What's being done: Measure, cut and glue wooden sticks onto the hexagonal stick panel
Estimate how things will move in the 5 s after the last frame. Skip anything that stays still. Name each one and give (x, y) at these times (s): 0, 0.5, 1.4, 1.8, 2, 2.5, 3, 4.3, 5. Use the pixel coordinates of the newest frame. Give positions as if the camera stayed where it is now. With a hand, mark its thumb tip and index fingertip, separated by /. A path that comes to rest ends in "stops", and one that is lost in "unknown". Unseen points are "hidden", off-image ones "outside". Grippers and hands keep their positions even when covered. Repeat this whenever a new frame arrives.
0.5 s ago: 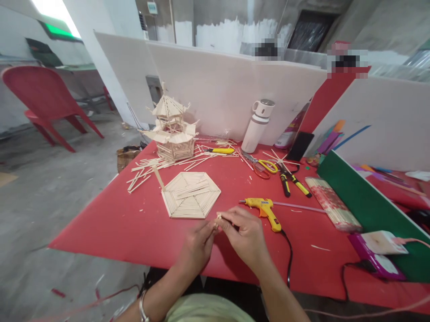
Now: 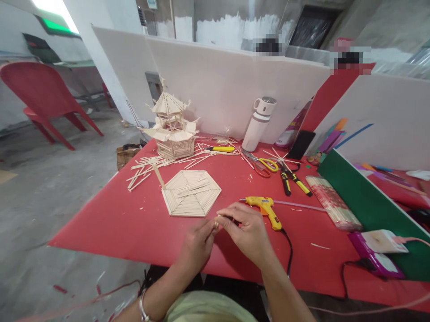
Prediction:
short wooden stick post: (216, 224) (216, 225) (208, 213) (207, 205) (210, 203) (206, 176) (209, 167) (205, 171) (203, 171)
left hand: (215, 228)/(220, 230) (216, 227)/(217, 234) (209, 226)/(207, 212) (205, 217)/(204, 202) (210, 219)/(209, 218) (205, 192)/(205, 195) (210, 183)/(209, 187) (206, 187)/(204, 194) (203, 187)/(201, 196)
right hand: (220, 217)/(215, 218) (221, 217)/(216, 218) (207, 197)/(206, 199) (212, 190)/(211, 191) (217, 186)/(217, 188) (209, 158)/(209, 161) (210, 148)/(209, 151) (205, 152)/(207, 156) (203, 155)/(206, 159)

